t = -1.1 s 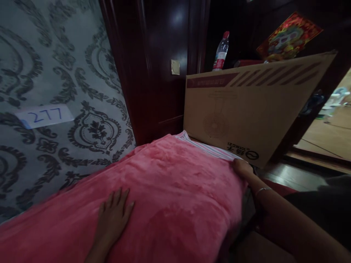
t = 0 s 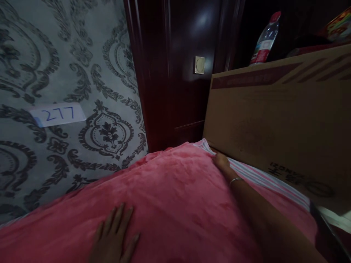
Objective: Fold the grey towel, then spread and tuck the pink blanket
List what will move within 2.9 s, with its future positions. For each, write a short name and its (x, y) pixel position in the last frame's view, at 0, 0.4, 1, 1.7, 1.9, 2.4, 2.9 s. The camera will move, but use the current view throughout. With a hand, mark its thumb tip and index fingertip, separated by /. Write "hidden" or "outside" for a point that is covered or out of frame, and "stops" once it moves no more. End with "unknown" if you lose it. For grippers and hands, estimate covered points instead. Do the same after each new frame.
pink fleece blanket: (148, 212) (149, 212) (150, 212) (147, 216) (151, 223) (152, 229) (152, 230)
left hand: (133, 234)/(130, 212) (132, 235)/(131, 211) (134, 236)/(133, 214) (134, 237)/(134, 214) (135, 233)/(133, 212) (134, 227)/(133, 206) outside/(151, 251)

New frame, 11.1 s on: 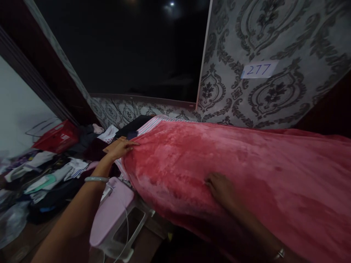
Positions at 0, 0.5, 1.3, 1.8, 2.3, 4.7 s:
pink fleece blanket: (247, 175) (248, 175) (247, 174) (252, 182) (261, 187) (319, 172)
left hand: (134, 148)/(139, 146) (135, 152)/(138, 150) (128, 147)/(131, 146) (124, 141)/(125, 142) (122, 118)/(121, 120) (140, 49)/(142, 54)
right hand: (209, 182)/(206, 185) (213, 179)/(210, 184) (204, 188)/(203, 184) (217, 181)/(214, 184) (234, 170)/(232, 173) unknown

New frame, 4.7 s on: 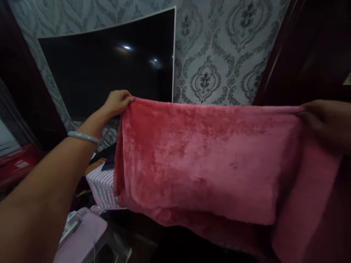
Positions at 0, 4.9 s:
pink fleece blanket: (225, 164) (215, 177)
right hand: (295, 109)/(295, 110) outside

